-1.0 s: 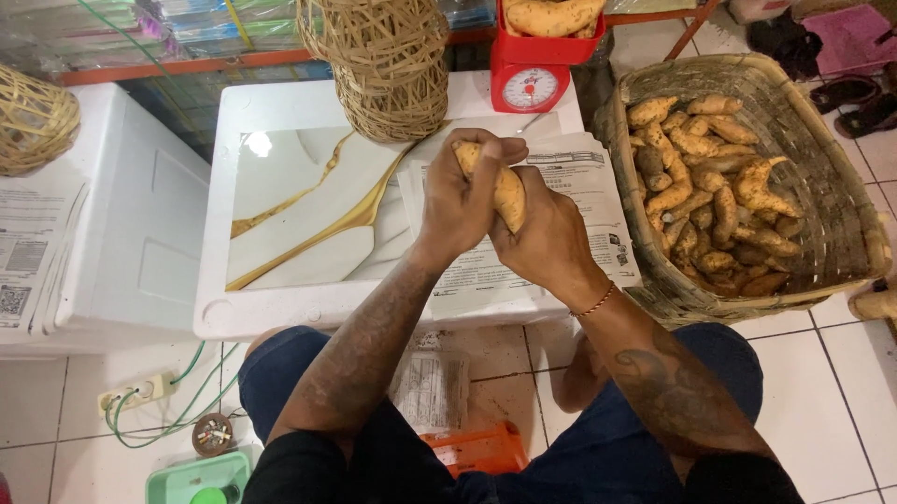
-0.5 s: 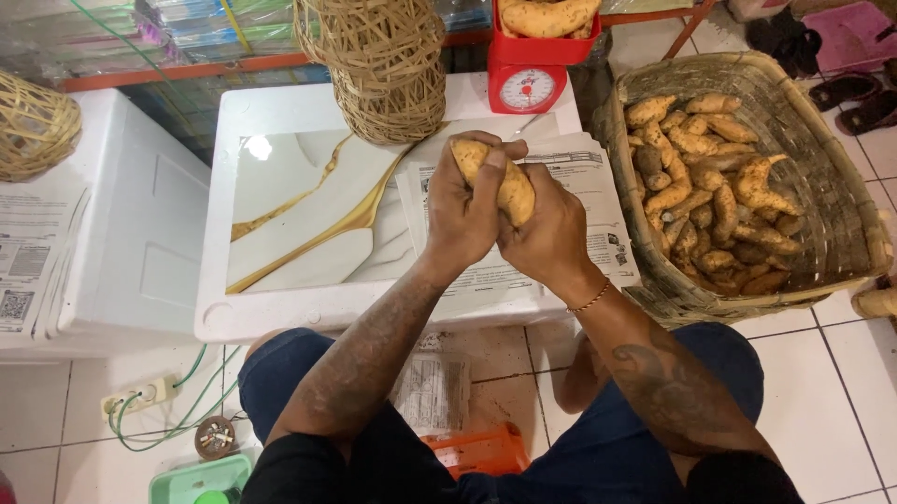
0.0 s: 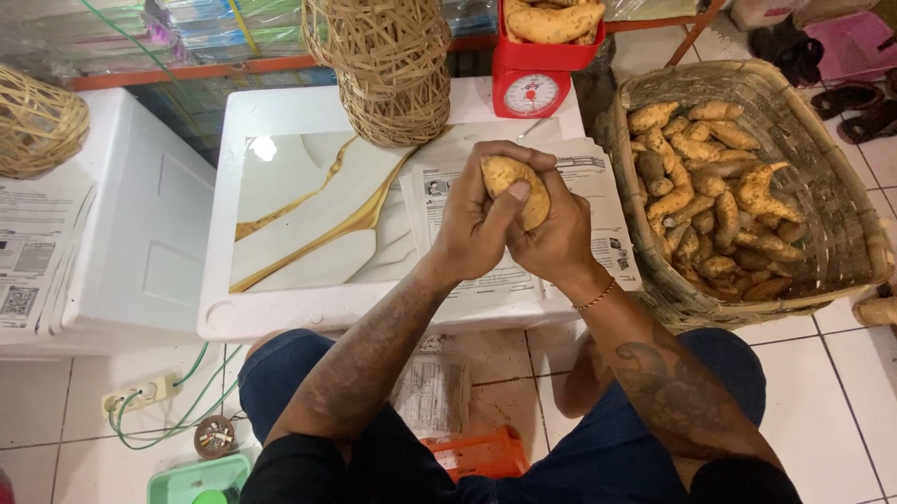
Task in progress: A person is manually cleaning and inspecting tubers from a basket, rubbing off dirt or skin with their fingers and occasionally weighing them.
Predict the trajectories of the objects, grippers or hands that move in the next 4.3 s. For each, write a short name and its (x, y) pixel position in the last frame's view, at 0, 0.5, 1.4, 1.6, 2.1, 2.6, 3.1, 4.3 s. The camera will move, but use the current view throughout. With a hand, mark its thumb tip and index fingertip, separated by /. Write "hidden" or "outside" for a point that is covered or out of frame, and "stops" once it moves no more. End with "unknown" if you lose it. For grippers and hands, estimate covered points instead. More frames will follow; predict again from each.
orange sweet potato: (514, 189) (509, 198) (505, 187) (505, 190) (511, 209) (481, 187) (517, 171) (558, 176)
left hand: (525, 182)/(529, 157) (490, 155)/(511, 165) (505, 171)/(495, 139) (495, 165)/(499, 148) (498, 159)/(515, 164) (457, 121)/(481, 154) (502, 205)/(492, 163) (550, 222)/(534, 196)
right hand: (511, 204)/(518, 184) (502, 214)/(506, 208) (537, 188)/(526, 178) (527, 192)/(520, 184) (513, 270)/(489, 241) (482, 217)/(477, 207) (517, 183)/(535, 142) (528, 182)/(535, 178)

